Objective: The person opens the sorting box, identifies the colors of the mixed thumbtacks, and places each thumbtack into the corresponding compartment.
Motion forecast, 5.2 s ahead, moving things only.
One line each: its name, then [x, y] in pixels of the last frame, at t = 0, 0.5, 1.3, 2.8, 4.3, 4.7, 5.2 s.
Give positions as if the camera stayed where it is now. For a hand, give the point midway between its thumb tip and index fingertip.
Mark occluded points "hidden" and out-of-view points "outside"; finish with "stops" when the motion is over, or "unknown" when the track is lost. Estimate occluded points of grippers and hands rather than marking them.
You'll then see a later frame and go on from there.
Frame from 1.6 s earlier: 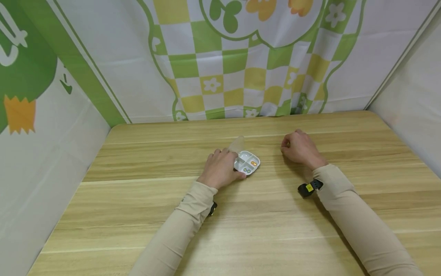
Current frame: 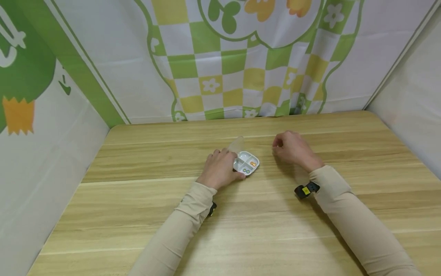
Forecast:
yellow-green thumbtack: hidden [268, 147] [257, 148] [246, 153] [244, 155] stops
right hand: [268, 148] [263, 148] [252, 149] [241, 153] stops

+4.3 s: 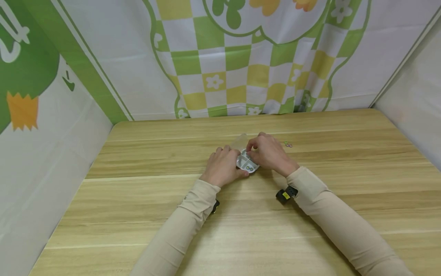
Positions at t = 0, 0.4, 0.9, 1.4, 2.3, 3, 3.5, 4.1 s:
right hand: [242, 152] [241, 152] [241, 153] [241, 152] [246, 148] [253, 145] [261, 141] [272, 139]

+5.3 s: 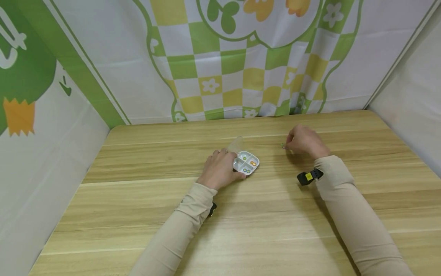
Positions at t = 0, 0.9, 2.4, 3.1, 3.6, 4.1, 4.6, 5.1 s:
purplish-brown thumbtack: hidden hidden [284, 145] [276, 145] [271, 146] [267, 147] [263, 150] [256, 153]
right hand: [279, 147] [281, 148] [277, 146] [269, 145] [264, 146] [262, 147] [258, 150] [252, 153]

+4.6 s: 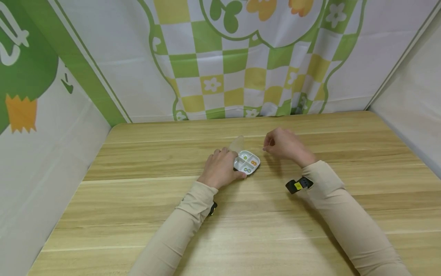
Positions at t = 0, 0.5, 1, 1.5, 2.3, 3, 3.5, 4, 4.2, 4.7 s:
purplish-brown thumbtack: [264, 150] [257, 152] [253, 154] [249, 157] [242, 160] stops
right hand: [259, 149] [253, 152] [249, 154] [244, 157] [238, 158] stops

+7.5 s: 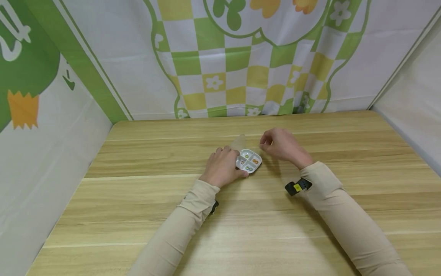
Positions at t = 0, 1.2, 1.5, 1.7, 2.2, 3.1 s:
right hand: [255, 146] [264, 141] [266, 141] [267, 141] [270, 139] [277, 140]

